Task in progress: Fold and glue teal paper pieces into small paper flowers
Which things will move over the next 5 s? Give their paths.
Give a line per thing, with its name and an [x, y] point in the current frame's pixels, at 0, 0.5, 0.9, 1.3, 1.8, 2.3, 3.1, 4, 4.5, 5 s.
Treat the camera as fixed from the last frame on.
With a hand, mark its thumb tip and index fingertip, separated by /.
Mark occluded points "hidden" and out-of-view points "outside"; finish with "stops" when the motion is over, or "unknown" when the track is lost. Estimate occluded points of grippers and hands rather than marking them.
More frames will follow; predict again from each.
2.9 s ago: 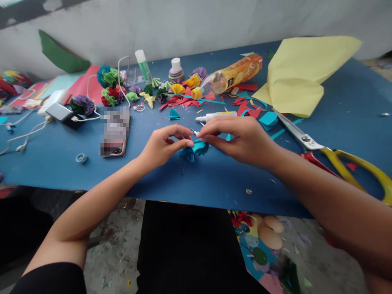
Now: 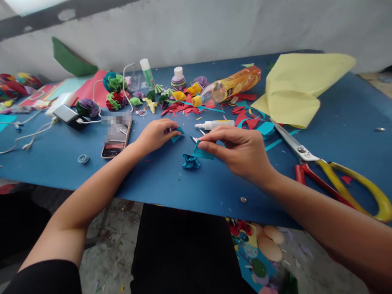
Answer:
teal folded paper flower: [202, 151] [190, 149] [188, 147] [197, 145] [202, 165] [197, 155] [192, 147] [193, 140] [194, 147] [193, 152]
small folded teal paper petal: [178, 134] [187, 143] [184, 141] [192, 139] hidden hidden hidden hidden hidden hidden
left hand: [179, 133]/[178, 130] [182, 144]/[189, 138] [186, 146]/[191, 139] [183, 146]/[201, 131] [194, 158]/[195, 155] [197, 150]/[202, 142] [192, 140]/[193, 142] [192, 137]/[193, 141] [193, 143]/[198, 143] [197, 151]/[190, 150]
right hand: [196, 142]/[195, 141] [193, 146]/[193, 146] [191, 148]/[191, 149] [194, 143]/[196, 141] [195, 159]/[199, 160] [190, 137]/[194, 140] [192, 138]/[194, 138] [194, 138]/[193, 139] [197, 143]/[192, 145] [195, 147]/[191, 152]

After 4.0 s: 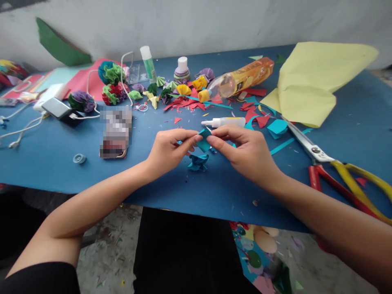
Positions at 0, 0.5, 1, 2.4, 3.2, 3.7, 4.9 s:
teal folded paper flower: [204, 140] [205, 148] [204, 153] [208, 174] [214, 151] stops
left hand: [205, 137]/[203, 141] [204, 144]/[209, 143] [210, 152]/[201, 152] [214, 173]/[202, 166] [212, 160]/[197, 149] [198, 144]/[201, 143] [207, 152]/[209, 150]
right hand: [205, 137]/[204, 139] [209, 144]/[203, 146] [207, 148]/[202, 153] [209, 158]/[207, 164] [223, 139]/[218, 147] [224, 139]/[216, 146] [223, 143]/[216, 151]

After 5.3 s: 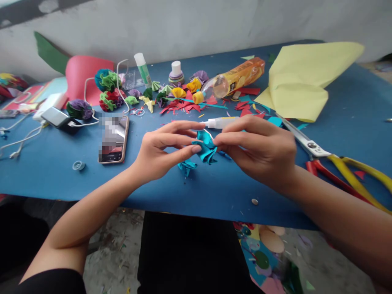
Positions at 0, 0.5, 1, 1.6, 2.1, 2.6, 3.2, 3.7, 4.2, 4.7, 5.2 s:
teal folded paper flower: [206, 147] [204, 145] [203, 141] [203, 140] [203, 139] [202, 143] [202, 150] [203, 142] [203, 139] [201, 143] [201, 151]
left hand: [200, 149]/[204, 149] [198, 147]/[204, 145] [194, 143]/[200, 144] [192, 141]/[207, 138] [194, 138]/[201, 136] [195, 142]/[201, 138] [199, 151]/[201, 149] [194, 146]/[207, 140] [196, 146]/[201, 131] [197, 144]/[198, 137] [205, 150]/[192, 144]
right hand: [217, 141]/[212, 146] [216, 140]/[210, 146] [208, 144]/[209, 142] [209, 141]/[207, 140] [209, 142]/[208, 141] [208, 144]/[206, 142] [209, 151]/[196, 155] [211, 144]/[204, 147] [213, 141]/[206, 144] [209, 146]/[202, 149] [208, 151]/[202, 156]

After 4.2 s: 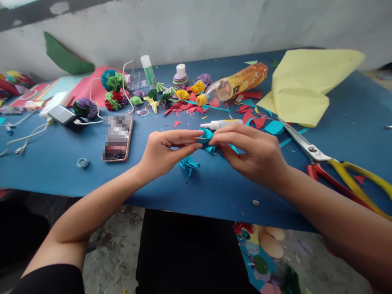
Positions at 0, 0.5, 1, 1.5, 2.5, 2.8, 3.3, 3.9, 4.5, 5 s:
teal folded paper flower: [207, 140] [205, 144] [205, 152] [206, 146] [205, 144] [205, 145] [204, 143] [204, 145] [202, 147] [204, 142]
left hand: [199, 147]/[206, 132] [201, 145]/[202, 138] [209, 150]/[196, 144] [198, 147]/[198, 148] [196, 144]/[194, 141] [199, 143]/[194, 140] [202, 143]/[201, 130] [198, 144]/[203, 133] [196, 138]/[207, 130] [199, 142]/[198, 131]
right hand: [217, 142]/[209, 144] [213, 147]/[206, 149] [211, 152]/[206, 157] [215, 148]/[206, 154] [215, 146]/[205, 150] [214, 148]/[205, 151] [214, 145]/[199, 143] [211, 148]/[198, 144] [208, 147]/[198, 142] [213, 147]/[200, 141]

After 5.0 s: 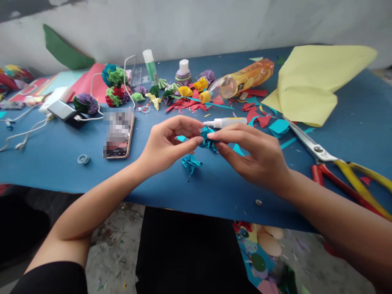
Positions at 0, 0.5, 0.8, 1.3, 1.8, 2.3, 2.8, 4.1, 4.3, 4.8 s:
left hand: [203, 139]/[202, 128] [201, 138]/[201, 136] [201, 141]/[202, 139] [202, 140]/[201, 139] [202, 144]/[203, 148] [200, 143]/[197, 148] [202, 144]/[202, 143] stops
right hand: [217, 145]/[205, 139] [214, 146]/[202, 143] [215, 145]/[204, 141] [215, 148]/[205, 144] [216, 145]/[204, 140] [215, 148]/[204, 143] [216, 148]/[205, 145] [214, 146]/[205, 142] [215, 145]/[205, 142] [213, 149]/[202, 148]

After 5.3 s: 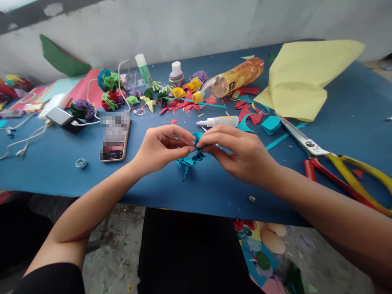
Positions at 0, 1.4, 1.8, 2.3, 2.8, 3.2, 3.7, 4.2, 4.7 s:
left hand: [200, 151]/[193, 141] [193, 150]/[199, 145] [196, 148]/[197, 143] [195, 146]/[195, 139] [199, 153]/[197, 145] [197, 148]/[198, 141] [200, 155]/[191, 148] [202, 151]/[194, 142] [192, 140]/[193, 132]
right hand: [207, 145]/[197, 148] [208, 143]/[201, 149] [210, 140]/[198, 144] [205, 143]/[196, 143] [207, 144]/[198, 150] [205, 144]/[199, 148] [205, 149]/[198, 155] [208, 147]/[199, 159] [204, 149]/[197, 145]

